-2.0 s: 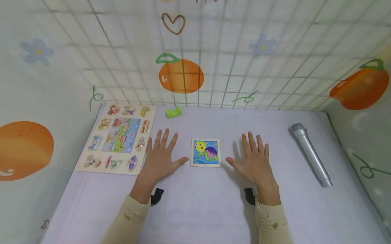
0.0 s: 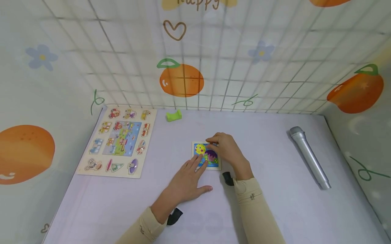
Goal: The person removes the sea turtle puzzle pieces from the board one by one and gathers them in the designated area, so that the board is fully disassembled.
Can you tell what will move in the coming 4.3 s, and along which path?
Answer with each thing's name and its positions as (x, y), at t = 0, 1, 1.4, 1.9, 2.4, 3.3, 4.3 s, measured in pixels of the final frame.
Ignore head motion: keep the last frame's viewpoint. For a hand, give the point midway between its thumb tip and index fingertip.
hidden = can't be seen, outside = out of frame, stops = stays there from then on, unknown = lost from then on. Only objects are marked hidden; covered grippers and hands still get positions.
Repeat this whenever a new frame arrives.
left hand: (209, 174) (206, 169) (195, 148) stops
right hand: (205, 144) (213, 154) (213, 154) (213, 155) (210, 152) (196, 148) (194, 146)

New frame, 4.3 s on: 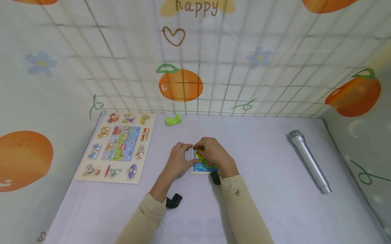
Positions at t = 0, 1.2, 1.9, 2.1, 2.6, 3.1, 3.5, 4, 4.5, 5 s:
blue and yellow corner puzzle piece: (198, 152) (198, 152) (197, 152) (197, 152) (199, 150) (200, 151) (213, 148) (237, 149) (231, 151) (230, 152)
right hand: (194, 150) (194, 148) (195, 148) (195, 148) (195, 148) (196, 147) (213, 144) (237, 145) (231, 148) (230, 149)

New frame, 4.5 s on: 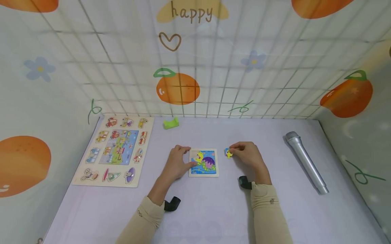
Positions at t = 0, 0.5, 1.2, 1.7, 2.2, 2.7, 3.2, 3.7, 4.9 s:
right hand: (229, 150) (227, 150) (228, 150) (227, 149) (213, 151) (198, 154) (195, 155) (196, 155) (201, 153)

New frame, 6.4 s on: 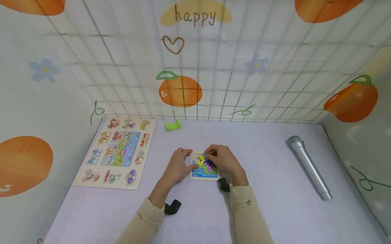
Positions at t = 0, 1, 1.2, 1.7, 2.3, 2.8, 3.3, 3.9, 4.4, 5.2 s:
blue, yellow and purple edge puzzle piece: (203, 158) (203, 158) (203, 158) (203, 158) (203, 158) (203, 158) (203, 156) (211, 153) (239, 154) (243, 158)
right hand: (204, 156) (204, 155) (204, 154) (203, 154) (203, 154) (203, 154) (204, 152) (213, 150) (239, 149) (243, 154)

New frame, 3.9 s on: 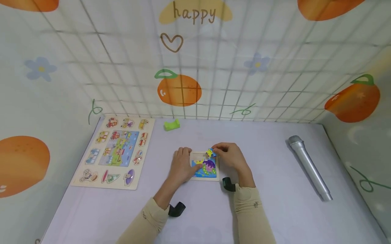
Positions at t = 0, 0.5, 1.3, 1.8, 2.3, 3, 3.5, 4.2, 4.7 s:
blue, yellow and purple edge puzzle piece: (210, 153) (238, 154) (242, 158) stops
left hand: (196, 158) (196, 158) (196, 158) (196, 158) (196, 158) (202, 164) (211, 177) stops
right hand: (212, 150) (238, 149) (242, 154) (242, 154) (243, 153) (214, 156) stops

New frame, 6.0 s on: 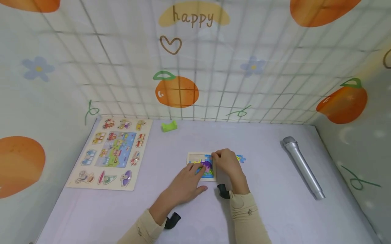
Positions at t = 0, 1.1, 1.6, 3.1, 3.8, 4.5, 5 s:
left hand: (206, 177) (207, 176) (206, 175) (203, 170) (205, 174) stops

